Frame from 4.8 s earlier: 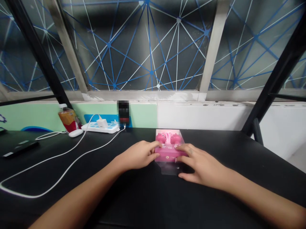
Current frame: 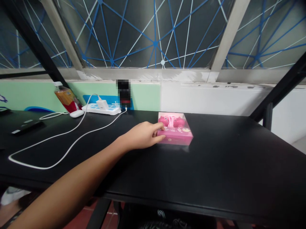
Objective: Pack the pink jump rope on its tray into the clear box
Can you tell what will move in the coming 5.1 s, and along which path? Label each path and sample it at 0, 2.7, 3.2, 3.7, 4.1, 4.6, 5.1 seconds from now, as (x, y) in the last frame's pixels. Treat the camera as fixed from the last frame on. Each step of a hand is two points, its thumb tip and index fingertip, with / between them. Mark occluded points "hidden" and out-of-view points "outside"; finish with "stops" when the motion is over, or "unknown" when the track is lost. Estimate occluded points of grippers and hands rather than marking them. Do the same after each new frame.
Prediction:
clear plastic box: (175, 128) (174, 128) (172, 128) (171, 129) (176, 125) (180, 125) (181, 124)
left hand: (163, 138)/(163, 133) (163, 137)/(163, 133) (161, 137)/(162, 133) (158, 139)/(160, 134) (163, 136)/(166, 130) (167, 133)/(170, 128) (170, 131)/(171, 128)

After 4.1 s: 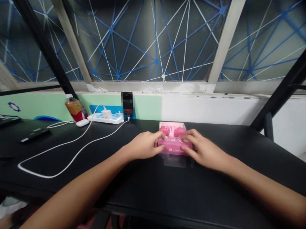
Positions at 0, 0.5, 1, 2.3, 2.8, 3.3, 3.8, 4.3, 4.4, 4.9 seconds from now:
pink jump rope on cardboard tray: (174, 137) (176, 136) (177, 138) hidden (179, 165) (178, 165) (177, 165) (178, 166) (178, 165) (180, 164)
clear plastic box: (174, 138) (178, 137) (179, 137) (178, 127) stops
left hand: (162, 147)/(165, 141) (166, 145)/(168, 140) (168, 143)/(170, 140) (166, 127)/(166, 122) (172, 153)/(167, 146) (169, 151)/(165, 144) (165, 152)/(167, 144) (166, 151)/(167, 144) stops
right hand: (185, 149)/(180, 141) (192, 145)/(186, 142) (193, 152)/(186, 142) unknown

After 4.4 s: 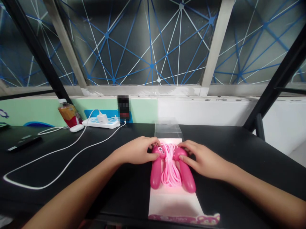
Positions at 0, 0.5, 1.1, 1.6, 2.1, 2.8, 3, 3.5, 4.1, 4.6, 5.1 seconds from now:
pink jump rope on cardboard tray: (171, 170) (173, 169) (173, 169) (173, 169) (172, 164) (171, 163) (173, 156) (174, 156) (171, 143) (173, 141) (172, 140)
clear plastic box: (168, 132) (168, 132) (168, 132) (168, 132) (168, 132) (168, 133) (171, 137) (172, 139) stops
left hand: (160, 156)/(161, 150) (161, 156)/(161, 150) (159, 156)/(157, 150) (160, 156)/(157, 151) (162, 148)/(163, 143) (154, 139)/(159, 137) (156, 145)/(164, 143) (156, 148)/(166, 144) (156, 148)/(163, 146) (162, 163)/(167, 144) (157, 150)/(161, 145)
right hand: (182, 157)/(177, 149) (182, 156)/(179, 149) (188, 175)/(182, 170) (182, 174)/(177, 166) (176, 180)/(162, 168) (174, 177)/(162, 166) (178, 167)/(165, 158) outside/(164, 209) (187, 182)/(173, 168) (187, 153)/(182, 137) (190, 154)/(184, 143)

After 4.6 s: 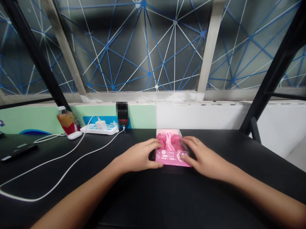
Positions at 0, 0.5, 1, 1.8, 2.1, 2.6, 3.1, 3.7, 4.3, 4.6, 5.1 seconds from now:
left hand: (161, 166)/(166, 149) (156, 155)/(160, 149) (157, 157)/(160, 152) (157, 154)/(158, 154) (157, 154)/(158, 154) (157, 153)/(158, 154) (157, 153)/(158, 154) (157, 153)/(157, 153) (159, 157)/(158, 156) (159, 158)/(157, 156) (159, 157)/(155, 157)
right hand: (184, 156)/(179, 141) (186, 157)/(181, 147) (189, 159)/(179, 146) (184, 158)/(179, 158) (181, 168)/(176, 159) (181, 171)/(176, 159) (181, 170)/(176, 159) (181, 173)/(175, 159) (181, 159)/(176, 158) (181, 159)/(177, 160) (180, 159)/(175, 159)

